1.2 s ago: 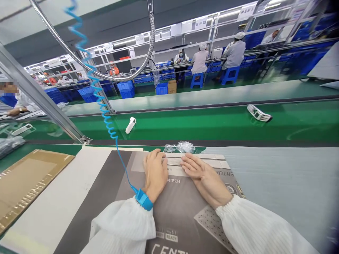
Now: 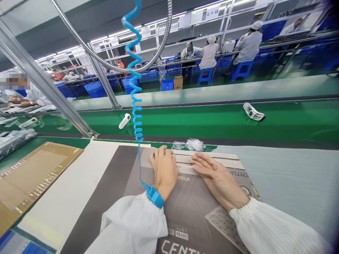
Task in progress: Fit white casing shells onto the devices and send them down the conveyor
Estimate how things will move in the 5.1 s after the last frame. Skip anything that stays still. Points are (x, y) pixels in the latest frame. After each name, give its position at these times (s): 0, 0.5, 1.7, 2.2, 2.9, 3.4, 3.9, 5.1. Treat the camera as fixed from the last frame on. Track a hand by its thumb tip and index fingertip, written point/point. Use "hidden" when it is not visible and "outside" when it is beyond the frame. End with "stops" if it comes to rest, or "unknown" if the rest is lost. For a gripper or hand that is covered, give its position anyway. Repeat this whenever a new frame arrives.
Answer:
white handheld device with screen and black tip: (254, 112) (254, 112) (254, 112) (188, 119) hidden (77, 165) (135, 150) (184, 148)
left hand: (172, 157)/(174, 154) (172, 157)/(173, 153) (175, 159)/(177, 156) (174, 158)/(178, 155) (193, 160)/(197, 158) (180, 153)/(184, 152) (185, 168)/(185, 144) (188, 155)/(179, 160)
right hand: (194, 165)/(196, 153) (193, 164)/(196, 154) (227, 123)/(226, 119) (210, 119)/(213, 116) (199, 141)/(194, 138) (193, 146)/(193, 152) (212, 147)/(213, 143) (193, 164)/(188, 155)

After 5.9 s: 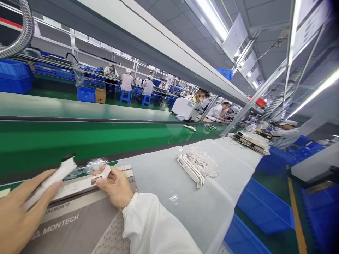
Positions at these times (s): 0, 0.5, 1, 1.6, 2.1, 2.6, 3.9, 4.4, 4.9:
white handheld device with screen and black tip: (65, 187) (78, 187) (82, 185) (72, 185) (94, 192) (109, 193) (76, 192) (77, 198) (79, 202)
white casing shell with window: (85, 183) (86, 190) (89, 188) (74, 190) (97, 194) (110, 196) (73, 191) (75, 201) (77, 205)
right hand: (93, 184)/(99, 171) (90, 187)/(90, 173) (96, 177)/(91, 169) (99, 176)/(96, 167) (118, 161)/(97, 171) (118, 167)/(109, 179) (104, 168)/(101, 163) unknown

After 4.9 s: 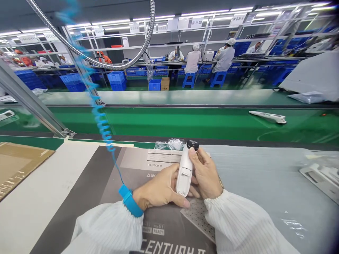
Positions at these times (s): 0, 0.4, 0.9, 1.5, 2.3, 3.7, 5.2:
white handheld device with screen and black tip: (186, 169) (188, 166) (187, 166) (183, 165) (133, 117) (51, 120) (51, 120)
white casing shell with window: (185, 171) (187, 168) (185, 168) (182, 167) (135, 116) (49, 119) (49, 119)
white handheld device with screen and black tip: (268, 116) (268, 116) (268, 116) (268, 116) (268, 116) hidden (153, 159)
left hand: (198, 213)/(197, 171) (197, 213)/(197, 171) (193, 211)/(198, 171) (194, 202)/(196, 171) (131, 121)/(127, 119) (150, 154)/(152, 154) (158, 157)/(160, 161)

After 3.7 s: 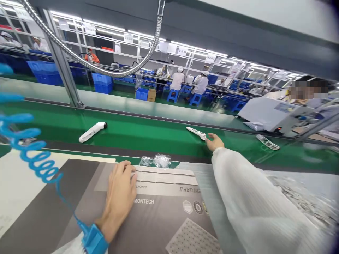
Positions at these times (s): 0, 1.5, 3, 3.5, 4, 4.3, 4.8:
white handheld device with screen and black tip: hidden (142, 188) hidden (146, 172) (150, 191) (146, 184) (142, 171)
white casing shell with window: hidden hidden hidden (279, 200) (232, 182) (202, 170) (156, 175)
left hand: (134, 173)/(136, 171) (144, 178)/(145, 182) unknown

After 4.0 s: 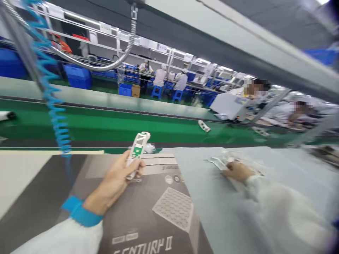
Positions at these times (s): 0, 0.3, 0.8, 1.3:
white handheld device with screen and black tip: (138, 152) (137, 153) (130, 149) (153, 159)
white casing shell with window: (202, 156) (180, 149) (144, 157) (154, 162)
left hand: (143, 159)/(142, 157) (146, 160)/(142, 154) (129, 150)/(132, 153) (151, 170)/(149, 160)

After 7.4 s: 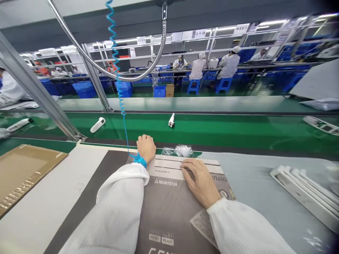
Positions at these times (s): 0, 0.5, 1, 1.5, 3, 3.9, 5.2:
white handheld device with screen and black tip: (172, 121) (163, 119) (181, 157) (181, 168) (162, 152) (173, 150) (174, 153)
white casing shell with window: hidden hidden hidden hidden (295, 188) (281, 194) (181, 168)
left hand: (150, 138)/(151, 141) (173, 122)/(166, 120) (178, 155)/(184, 148) (182, 172)/(185, 165) (169, 157)/(164, 151) (173, 159)/(170, 154) (172, 160)/(173, 152)
right hand: (184, 168)/(180, 167) (184, 167)/(180, 167) (196, 150)/(180, 156) (182, 165)/(182, 154) (295, 191)/(292, 199) (254, 168)/(271, 177) (184, 167)/(178, 156)

